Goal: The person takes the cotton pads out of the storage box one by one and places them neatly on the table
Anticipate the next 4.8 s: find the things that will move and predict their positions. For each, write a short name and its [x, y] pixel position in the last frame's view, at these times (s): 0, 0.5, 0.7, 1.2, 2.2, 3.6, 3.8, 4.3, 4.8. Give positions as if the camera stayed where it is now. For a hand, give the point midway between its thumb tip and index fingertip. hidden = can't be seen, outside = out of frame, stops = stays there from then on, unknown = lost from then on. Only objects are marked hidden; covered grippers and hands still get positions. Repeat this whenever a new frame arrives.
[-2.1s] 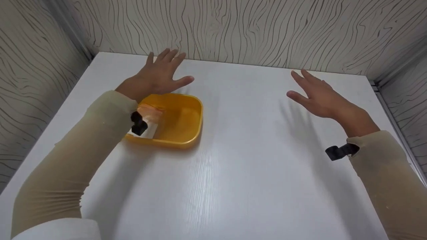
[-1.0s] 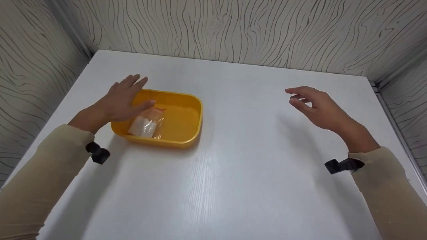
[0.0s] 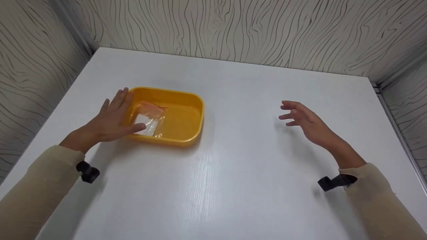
yellow plastic storage box: [162, 115] [163, 115] [163, 116] [164, 116] [174, 118] [189, 122] hidden hidden hidden
cotton pad in clear zip bag: [148, 121] [148, 121] [148, 121] [148, 121] [156, 122] [171, 126] stops
right hand: [290, 113] [286, 120] [283, 122] [277, 124] [272, 116] [251, 112] [246, 112] [231, 121] [219, 127]

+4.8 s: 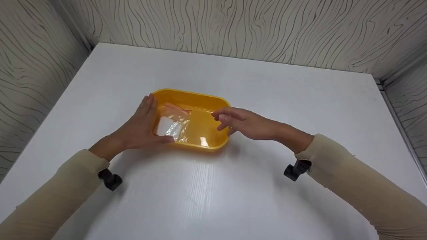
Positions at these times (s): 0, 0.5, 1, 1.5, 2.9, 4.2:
right hand: [221, 125] [211, 124] [203, 122] [197, 116] [190, 118] [183, 108]

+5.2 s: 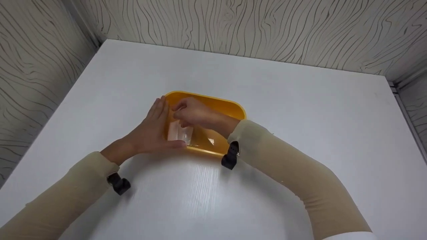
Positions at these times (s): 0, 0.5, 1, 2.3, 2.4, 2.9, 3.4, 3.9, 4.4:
cotton pad in clear zip bag: [181, 129] [180, 130] [179, 126] [191, 120] [192, 120] [195, 120] [194, 120] [197, 122] [202, 124]
right hand: [178, 119] [179, 123] [183, 121] [196, 115] [197, 114] [200, 114] [200, 114] [203, 116] [208, 117]

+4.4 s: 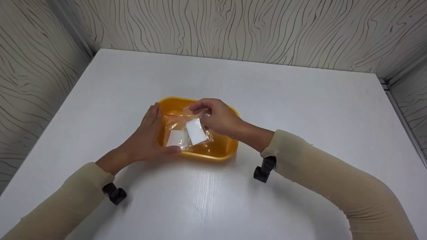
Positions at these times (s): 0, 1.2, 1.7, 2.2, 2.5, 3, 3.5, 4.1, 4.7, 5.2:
cotton pad in clear zip bag: [196, 129] [218, 125] [226, 129] [236, 130] [242, 131] [252, 130] [263, 129] [274, 126] [280, 128] [294, 127]
right hand: [202, 121] [224, 120] [232, 123] [241, 124] [247, 124] [257, 123] [269, 123] [281, 119] [285, 122] [300, 120]

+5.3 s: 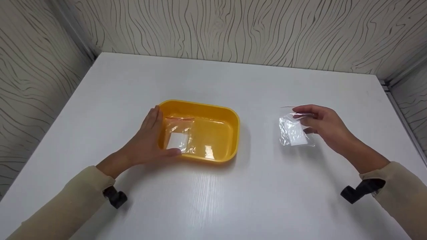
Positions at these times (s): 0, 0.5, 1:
cotton pad in clear zip bag: [296, 129] [302, 130] [310, 132]
right hand: [302, 122] [309, 124] [317, 127]

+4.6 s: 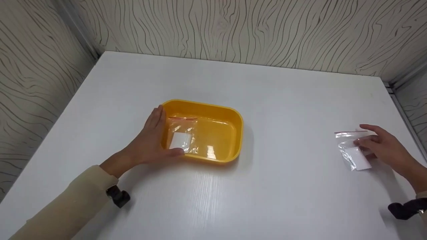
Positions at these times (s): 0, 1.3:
right hand: [363, 139] [372, 142]

